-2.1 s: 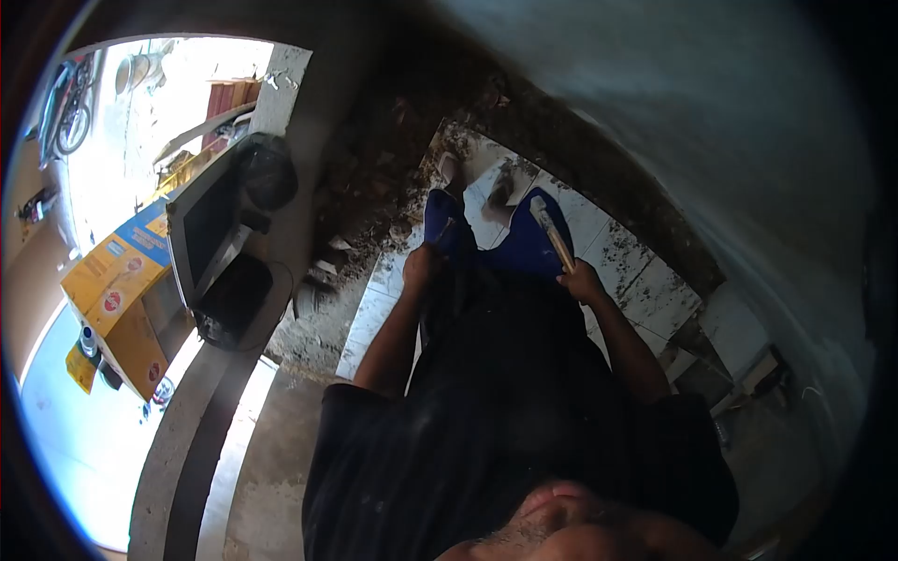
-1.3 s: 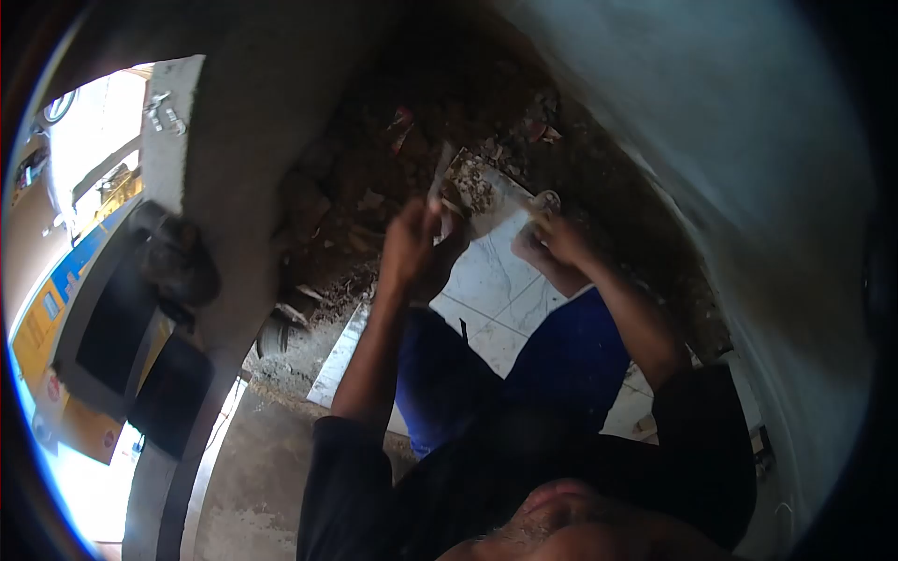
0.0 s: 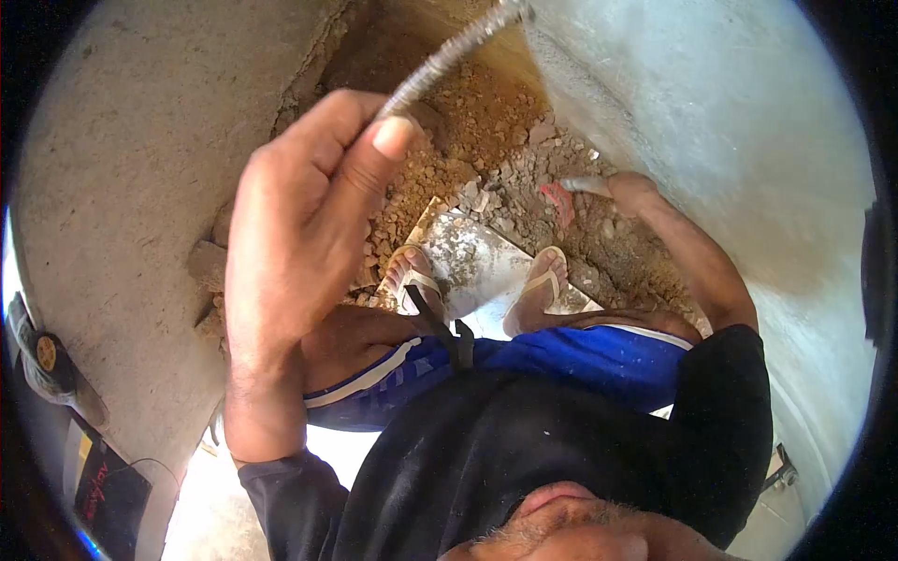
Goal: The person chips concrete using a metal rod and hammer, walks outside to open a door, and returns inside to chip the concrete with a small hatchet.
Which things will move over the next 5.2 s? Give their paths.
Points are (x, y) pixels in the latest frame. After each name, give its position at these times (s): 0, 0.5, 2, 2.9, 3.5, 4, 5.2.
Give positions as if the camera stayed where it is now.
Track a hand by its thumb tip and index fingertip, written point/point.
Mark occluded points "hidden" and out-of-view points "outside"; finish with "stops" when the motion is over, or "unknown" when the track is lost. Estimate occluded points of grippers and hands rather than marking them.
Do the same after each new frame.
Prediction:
wooden-handled hammer: (591, 185) (516, 118) hidden hidden hidden (560, 156) hidden
ribbed metal rod: (427, 74) (424, 62) hidden (378, 12) (394, 23) hidden (377, 21)
left hand: (408, 132)/(407, 147) (402, 102)/(394, 109) (383, 45)/(368, 70) (377, 43)/(355, 78) (391, 50)/(371, 81) (347, 69)/(340, 84) (385, 41)/(357, 88)
right hand: (621, 207)/(614, 189) (539, 134)/(542, 122) (459, 75)/(464, 56) (503, 100)/(511, 88) (483, 74)/(490, 67) (587, 176)/(593, 172) (486, 96)/(496, 86)

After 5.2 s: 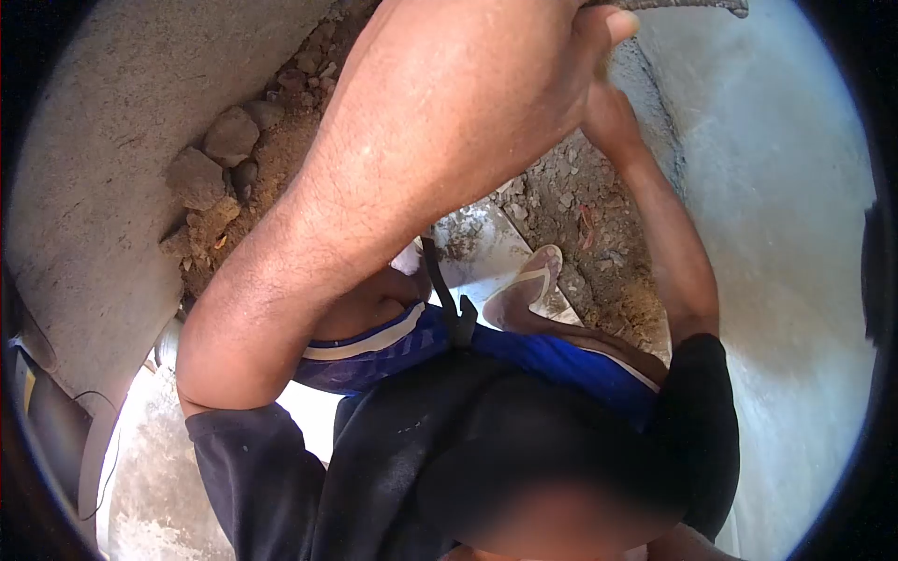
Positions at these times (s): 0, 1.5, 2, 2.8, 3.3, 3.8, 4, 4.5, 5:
wooden-handled hammer: hidden (585, 154) (569, 96) hidden hidden hidden hidden (598, 211) hidden
ribbed metal rod: (651, 3) outside outside (615, 4) (628, 4) (637, 8) (631, 32) outside outside
left hand: (640, 27)/(567, 49) outside/(492, 28) (582, 13)/(520, 38) (594, 16)/(522, 40) (620, 25)/(565, 59) (606, 45)/(571, 27) (594, 64)/(561, 52) (584, 34)/(548, 11) (618, 15)/(552, 34)
right hand: (566, 88)/(577, 82) (608, 171)/(613, 165) (572, 102)/(579, 101) (563, 102)/(573, 98) (566, 90)/(571, 85) (556, 82)/(559, 71) (531, 47)/(533, 41) (624, 220)/(623, 204) (525, 50)/(538, 39)

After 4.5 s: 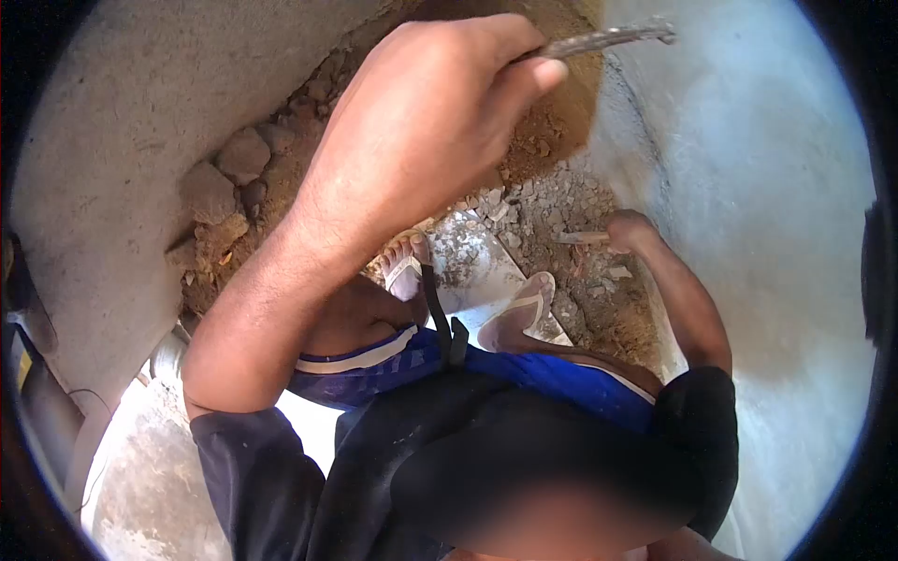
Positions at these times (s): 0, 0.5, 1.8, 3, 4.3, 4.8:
wooden-handled hammer: (588, 237) hidden (580, 179) (566, 243) (551, 236) (546, 483)
ribbed metal rod: (579, 43) (605, 35) hidden (558, 136) hidden hidden
left hand: (566, 76)/(540, 57) (591, 62)/(541, 79) (511, 63)/(478, 78) (546, 213)/(587, 166) (496, 219)/(490, 163) outside
right hand: (613, 244)/(612, 229) (521, 85)/(532, 75) (610, 202)/(605, 186) (542, 171)/(532, 172) (535, 231)/(546, 223) (523, 560)/(541, 525)

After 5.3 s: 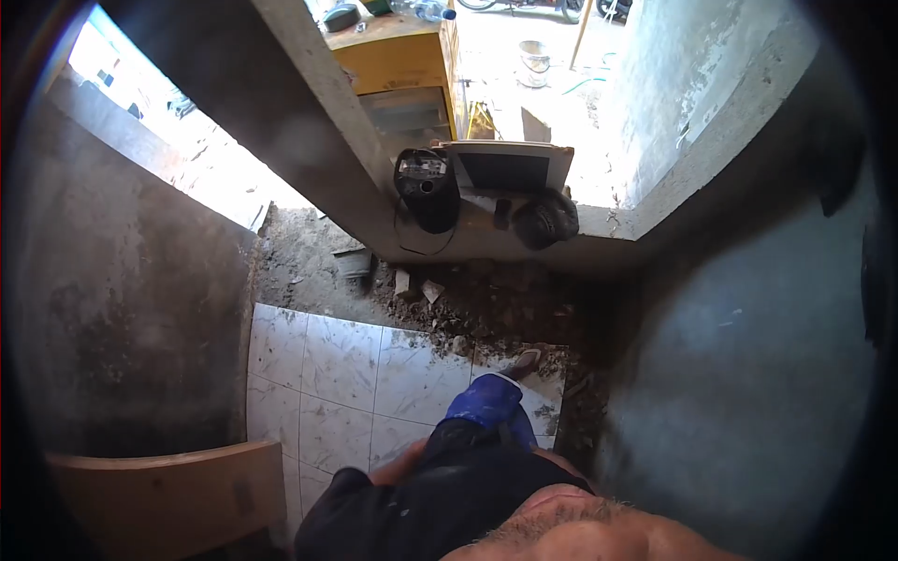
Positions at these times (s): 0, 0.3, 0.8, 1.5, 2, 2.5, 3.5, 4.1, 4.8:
left hand: (436, 425)/(439, 436) (387, 443)/(392, 450) (298, 427)/(314, 435) (245, 322)/(253, 328) (214, 256)/(219, 262) (217, 177)/(219, 181) (248, 108)/(248, 112) (295, 42)/(295, 46) outside
right hand: (522, 445)/(530, 440) (484, 459)/(494, 456) (446, 445)/(453, 439) (293, 299)/(301, 300) (254, 203)/(260, 206) (245, 129)/(249, 129) (290, 68)/(293, 69) (323, 33)/(327, 36) outside

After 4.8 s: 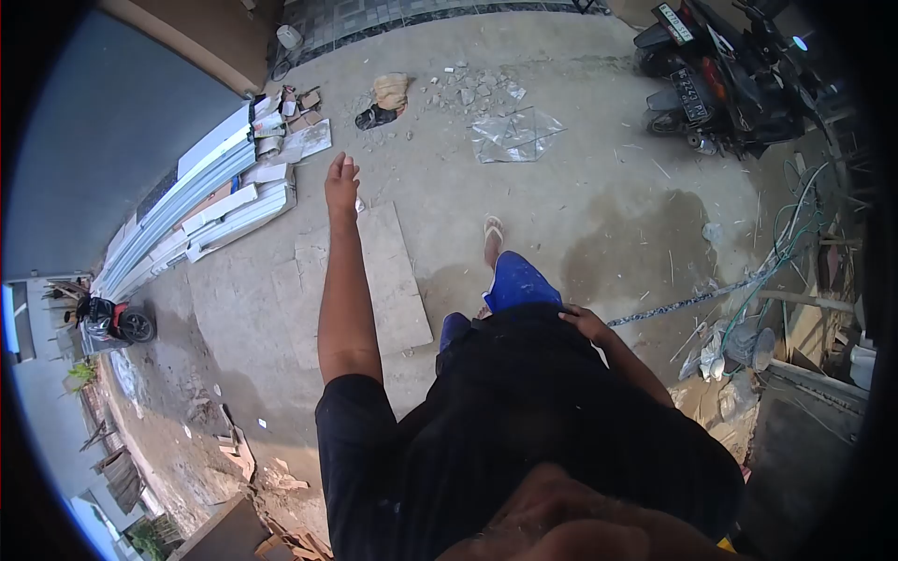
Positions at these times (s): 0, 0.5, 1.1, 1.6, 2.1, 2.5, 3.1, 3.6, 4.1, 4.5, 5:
left hand: (352, 164)/(348, 160) (402, 230)/(400, 243) (363, 3)/(359, 7) outside outside outside outside outside outside outside unknown
right hand: (559, 314)/(559, 305) (496, 100)/(503, 98) outside outside outside outside outside unknown

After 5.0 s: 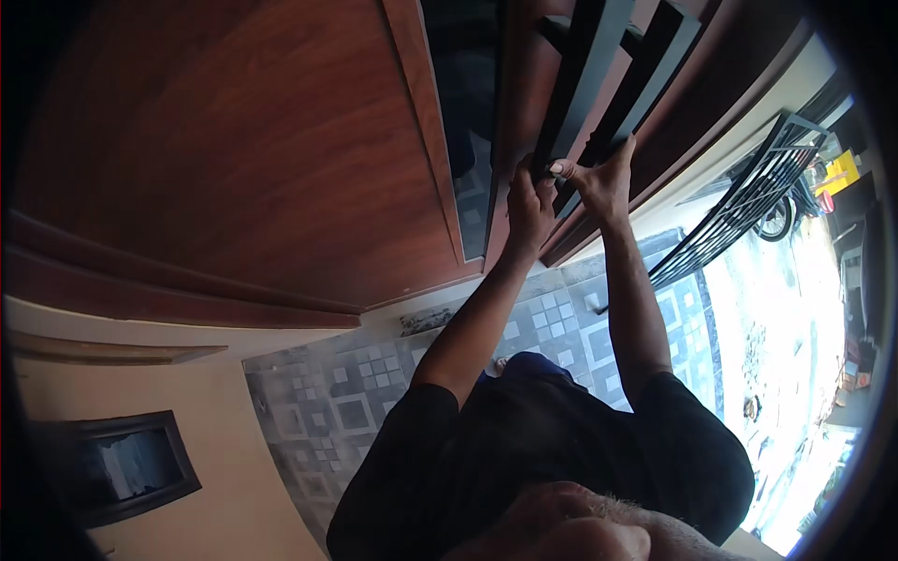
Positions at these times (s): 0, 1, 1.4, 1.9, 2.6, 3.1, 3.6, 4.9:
left hand: (550, 174)/(538, 156) (559, 157)/(550, 151) (555, 149)/(544, 148) (552, 151)/(542, 149) (681, 229)/(672, 214) (842, 367)/(846, 370) unknown
right hand: (552, 163)/(609, 130) (595, 146)/(613, 129) (597, 149)/(612, 128) (595, 168)/(615, 128) (653, 490)/(652, 494) (650, 447)/(646, 448) (699, 438)/(696, 440) (781, 367)/(777, 373)

